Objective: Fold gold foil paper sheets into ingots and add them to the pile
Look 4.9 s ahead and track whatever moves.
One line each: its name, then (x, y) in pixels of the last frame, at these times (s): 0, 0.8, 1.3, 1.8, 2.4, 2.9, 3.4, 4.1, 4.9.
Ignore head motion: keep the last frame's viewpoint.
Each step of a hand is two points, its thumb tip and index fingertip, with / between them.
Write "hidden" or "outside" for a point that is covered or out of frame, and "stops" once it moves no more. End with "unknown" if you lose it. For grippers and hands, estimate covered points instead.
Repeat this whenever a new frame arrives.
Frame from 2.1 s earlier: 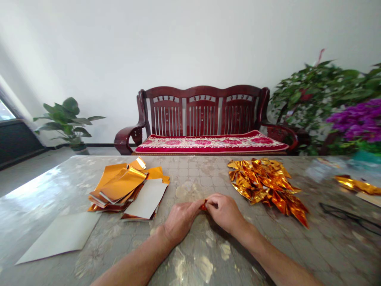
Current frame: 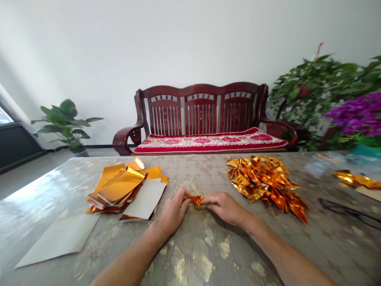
left hand: (188, 200)/(190, 197) (192, 204)/(200, 203) (194, 206)/(200, 207) unknown

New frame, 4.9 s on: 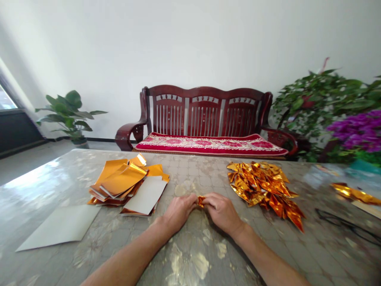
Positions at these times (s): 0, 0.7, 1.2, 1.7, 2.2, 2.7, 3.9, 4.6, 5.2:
gold foil ingot: (201, 202) (200, 201) (200, 199) (199, 200) (197, 196) (199, 197) (201, 191) (220, 175) (282, 175)
left hand: (197, 204)/(196, 208) (198, 204)/(197, 209) (193, 201)/(195, 206) (189, 201)/(195, 204) (187, 197)/(192, 199) (188, 198)/(192, 195) (190, 198)/(193, 183) (188, 196)/(193, 186) (189, 197)/(193, 194)
right hand: (206, 203)/(200, 205) (205, 204)/(197, 206) (205, 202)/(199, 203) (209, 202)/(202, 203) (209, 203)/(200, 196) (210, 198)/(203, 195) (213, 194)/(208, 184) (231, 179)/(227, 175) (292, 176)/(291, 172)

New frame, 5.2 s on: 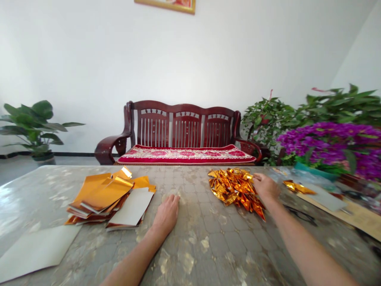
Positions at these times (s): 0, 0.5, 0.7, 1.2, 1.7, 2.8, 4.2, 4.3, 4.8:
pile of gold foil ingots: (236, 188) (239, 187) (239, 187) (246, 187) stops
white-backed gold foil sheet: (133, 207) (133, 207) (133, 207) (133, 207) (133, 207) (128, 208) (169, 187) (182, 195) (185, 197)
left hand: (175, 204)/(179, 201) (176, 204)/(179, 205) (176, 204)/(179, 207) (177, 205)/(179, 207) (176, 206)/(180, 207) (148, 198)/(146, 193) (166, 197)/(172, 197) (171, 202)/(178, 201) (181, 209)/(184, 209)
right hand: (255, 177)/(255, 174) (211, 187)/(207, 182) (209, 194)/(206, 189) (233, 194)/(228, 192) (228, 191)/(224, 189) (201, 200)/(195, 202) (201, 203)/(194, 192) (200, 205)/(194, 189) (195, 208)/(193, 211)

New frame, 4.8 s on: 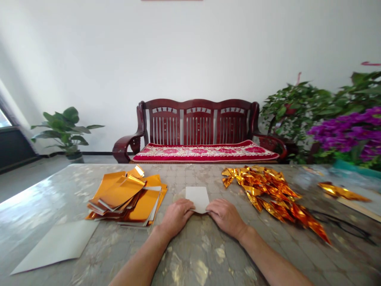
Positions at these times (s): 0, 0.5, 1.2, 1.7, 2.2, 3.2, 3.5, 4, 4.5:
left hand: (193, 210)/(196, 211) (193, 207)/(193, 214) (191, 204)/(188, 212) (190, 205)/(187, 211) (190, 204)/(187, 209) (190, 204)/(186, 208) (190, 206)/(190, 199) (196, 211)/(198, 213) (194, 214)/(195, 215)
right hand: (209, 210)/(206, 213) (209, 207)/(209, 212) (208, 204)/(211, 211) (209, 205)/(212, 211) (209, 204)/(211, 209) (209, 204)/(212, 208) (209, 204)/(211, 208) (209, 203)/(210, 202) (209, 210)/(206, 212)

